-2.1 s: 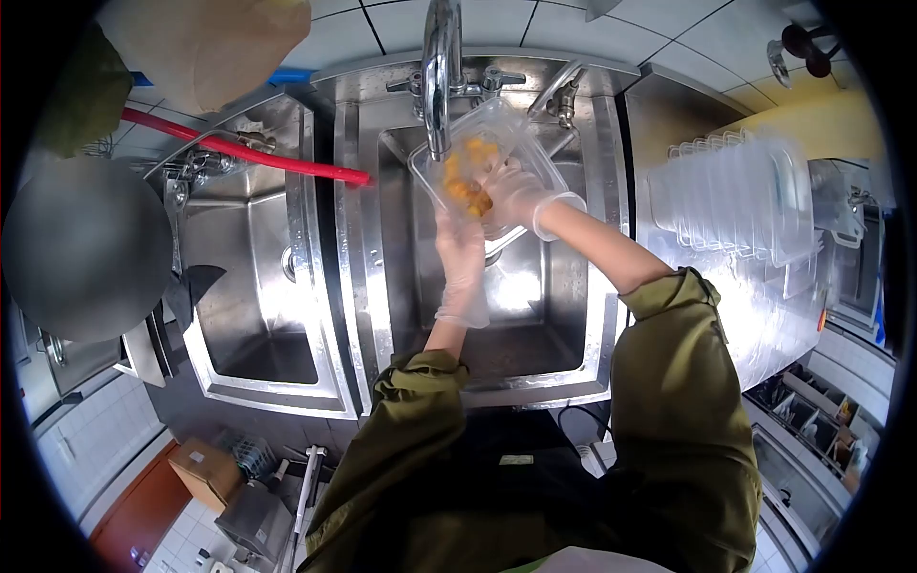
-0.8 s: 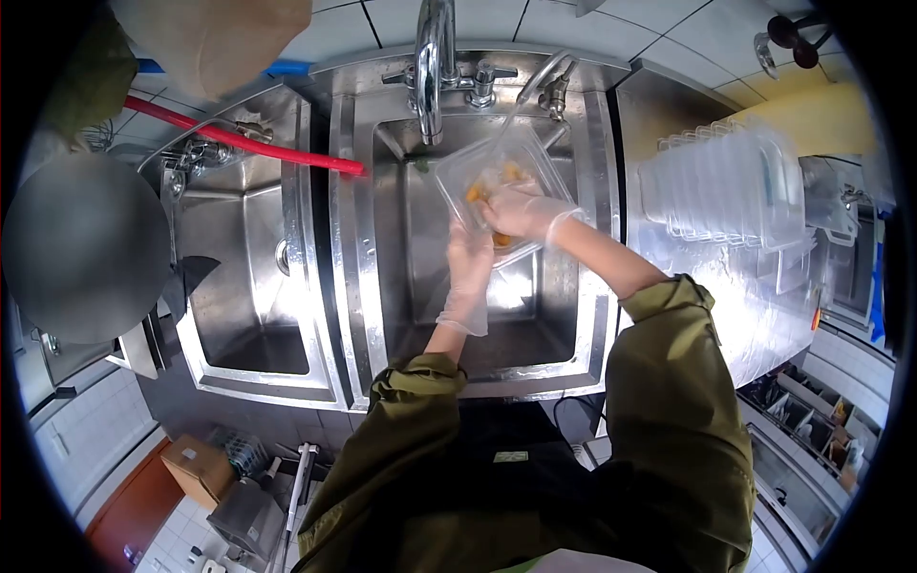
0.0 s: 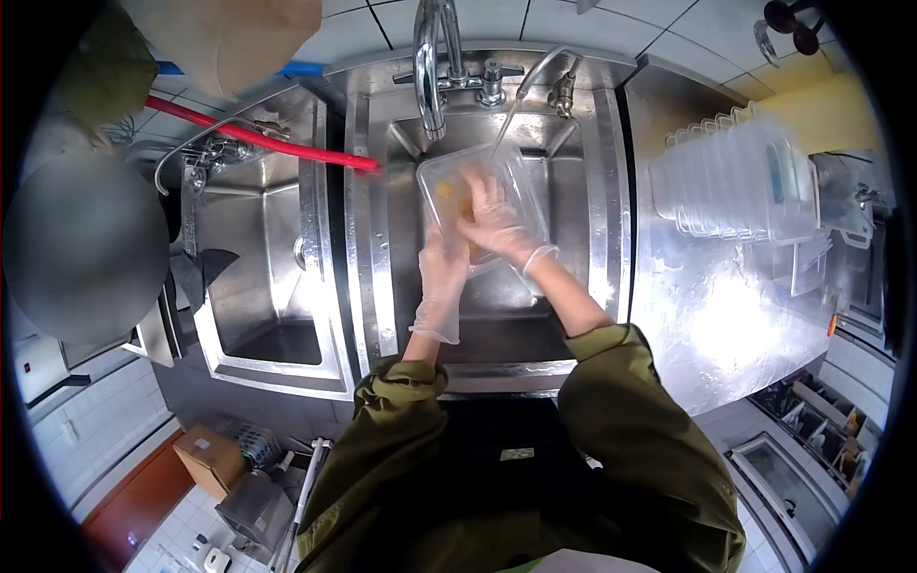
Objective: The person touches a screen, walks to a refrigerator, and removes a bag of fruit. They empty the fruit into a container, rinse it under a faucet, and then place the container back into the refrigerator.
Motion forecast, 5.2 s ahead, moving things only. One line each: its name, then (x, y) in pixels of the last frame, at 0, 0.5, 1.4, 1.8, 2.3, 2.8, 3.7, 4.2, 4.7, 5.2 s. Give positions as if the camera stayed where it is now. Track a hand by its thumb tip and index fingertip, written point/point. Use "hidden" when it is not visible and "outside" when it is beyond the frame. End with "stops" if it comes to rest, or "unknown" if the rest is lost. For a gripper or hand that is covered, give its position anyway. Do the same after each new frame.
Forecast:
clear square fruit container: (480, 205) (459, 237) (442, 250) (435, 255) (429, 242) (444, 195) (471, 169) (491, 168) (496, 164) (483, 174)
small orange fruits: (461, 201) (446, 224) (424, 262) (405, 256) (377, 239) (413, 213) (461, 181) (479, 168) (488, 165) (476, 178)
left hand: (458, 235)/(438, 202) (434, 268)/(412, 228) (423, 296)/(401, 246) (399, 301)/(393, 240) (409, 295)/(407, 230) (420, 228)/(411, 198) (453, 200)/(430, 178) (470, 202)/(442, 175) (475, 201)/(454, 174) (453, 195)/(426, 173)
right hand: (455, 219)/(464, 170) (418, 243)/(425, 203) (419, 277)/(418, 226) (378, 276)/(394, 219) (349, 255)/(372, 199) (452, 222)/(453, 201) (479, 192)/(471, 160) (480, 191)/(488, 177) (489, 194)/(486, 176) (546, 104)/(562, 109)

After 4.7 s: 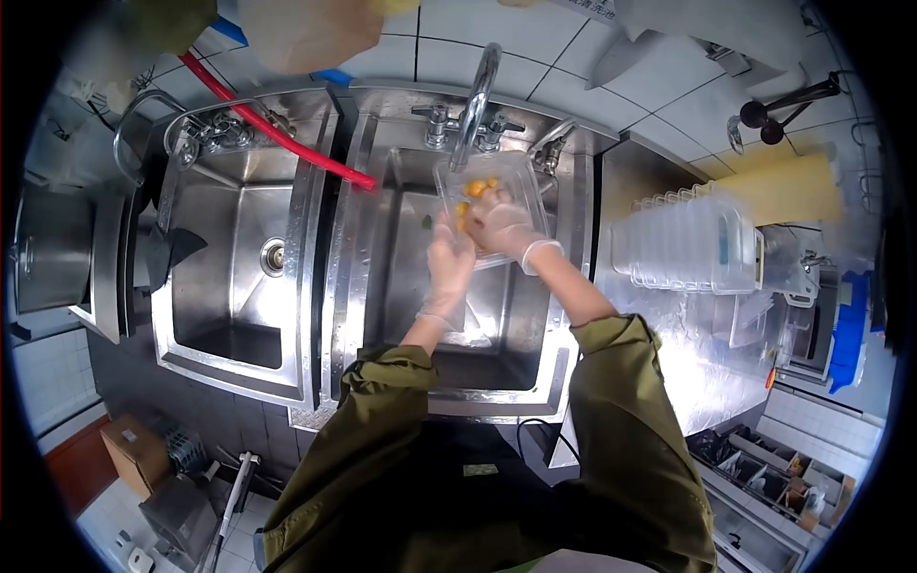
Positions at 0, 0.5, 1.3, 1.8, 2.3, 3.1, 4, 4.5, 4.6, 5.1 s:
clear square fruit container: (490, 205) (476, 212) (464, 241) (474, 249) (488, 266) (495, 290) (627, 341) (678, 317) (684, 319) (695, 311)
small orange fruits: (480, 205) (466, 214) (432, 233) (398, 216) (424, 221) (435, 236) (609, 337) (658, 308) (663, 309) (674, 303)
left hand: (466, 234)/(450, 206) (446, 225)/(425, 201) (429, 269)/(424, 218) (442, 280)/(462, 225) (454, 303)/(491, 263) (468, 320)/(503, 292) (603, 352)/(605, 320) (664, 345)/(653, 319) (673, 349)/(660, 326) (682, 332)/(671, 316)
right hand: (474, 230)/(473, 214) (539, 161)/(549, 167) (415, 253)/(456, 209) (395, 214)/(425, 194) (444, 249)/(460, 213) (465, 287)/(486, 253) (664, 416)/(665, 403) (745, 318)/(743, 319) (742, 311)/(742, 313) (748, 341)/(752, 338)

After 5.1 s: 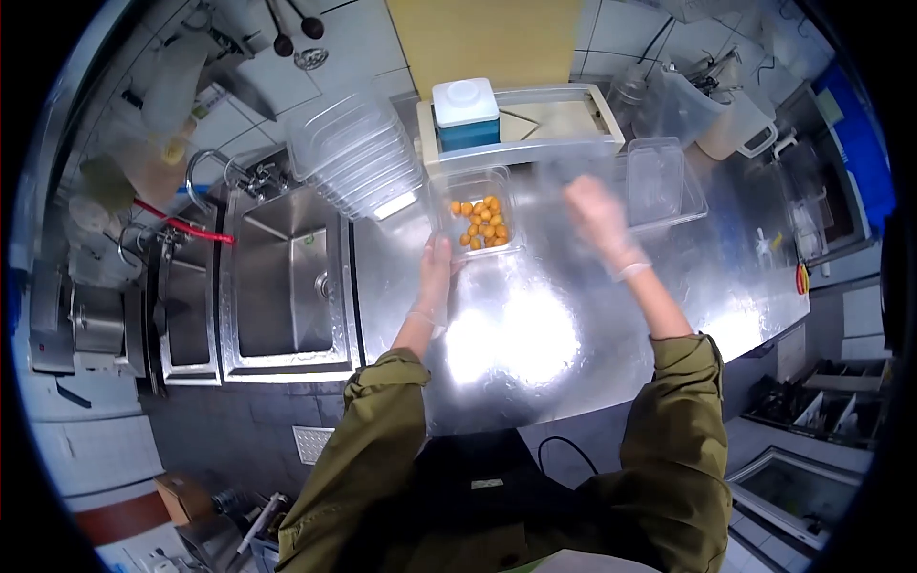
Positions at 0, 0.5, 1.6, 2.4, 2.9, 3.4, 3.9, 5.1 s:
clear plastic lid: (576, 179) (473, 207) stops
small empty clear container: (655, 179) (655, 179) (625, 239) (601, 201) (316, 107) (324, 105) (327, 111) (331, 112)
large rectangular clear container: (652, 198) (652, 198) (696, 249) (664, 258) (653, 257) stops
left hand: (445, 243)/(442, 234) (437, 263)/(427, 246) (650, 218)/(624, 194) (608, 229)/(597, 218) (281, 135)/(290, 131) (298, 91)/(295, 91) (286, 105)/(291, 109) (293, 120)/(291, 139)
right hand: (575, 203)/(569, 195) (452, 237)/(464, 207) (633, 275)/(625, 277) (628, 280)/(620, 283) (631, 283)/(627, 285) (635, 279)/(627, 287) stops

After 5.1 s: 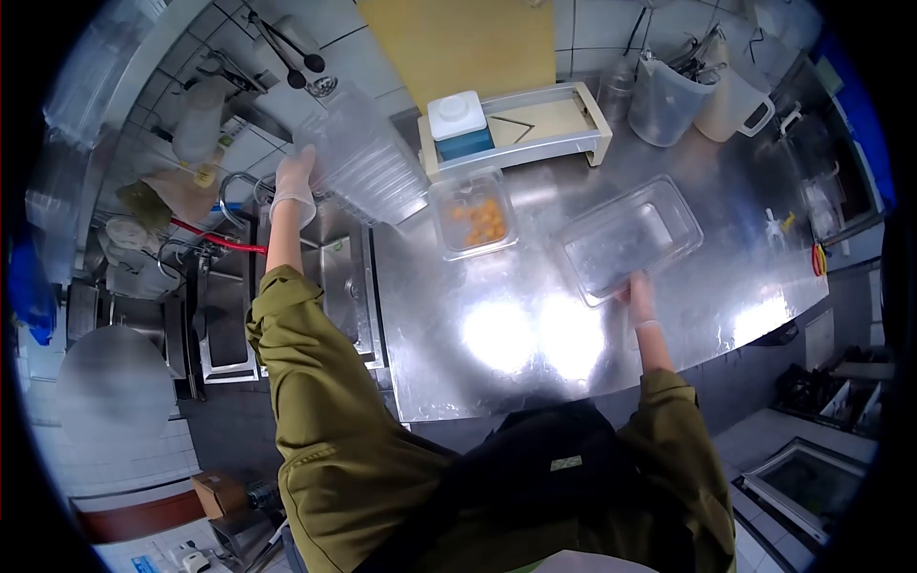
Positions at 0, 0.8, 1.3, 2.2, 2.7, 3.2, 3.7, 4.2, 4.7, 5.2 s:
large rectangular clear container: (629, 239) (616, 240) (271, 317) (230, 285) (434, 331) (796, 377) (866, 353) hidden hidden hidden
left hand: (308, 145)/(309, 161) (576, 288)/(556, 242) (273, 357)/(233, 324) (226, 299)/(200, 295) (403, 379)/(370, 328) (786, 382)/(796, 337) (867, 341)/(869, 324) unknown
right hand: (634, 268)/(622, 280) (645, 288)/(647, 258) (415, 335)/(408, 308) (283, 328)/(294, 295) (690, 566)/(713, 537) (844, 462)/(850, 454) unknown

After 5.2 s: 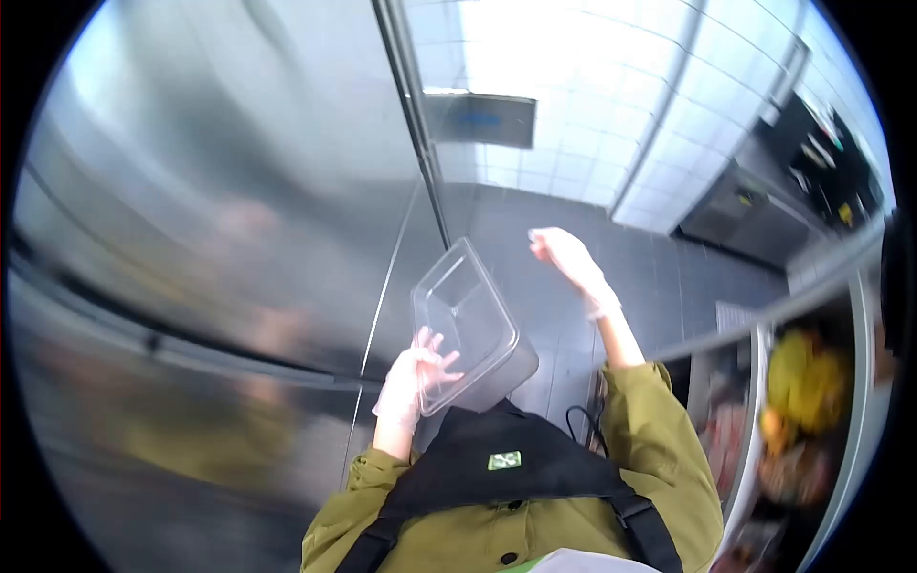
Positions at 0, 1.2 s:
large rectangular clear container: (470, 327) (528, 240)
steel refrigerator door: (408, 251) (516, 148)
left hand: (430, 359)/(431, 329) (544, 246)/(514, 271)
right hand: (543, 238)/(534, 237) (582, 161)/(580, 153)

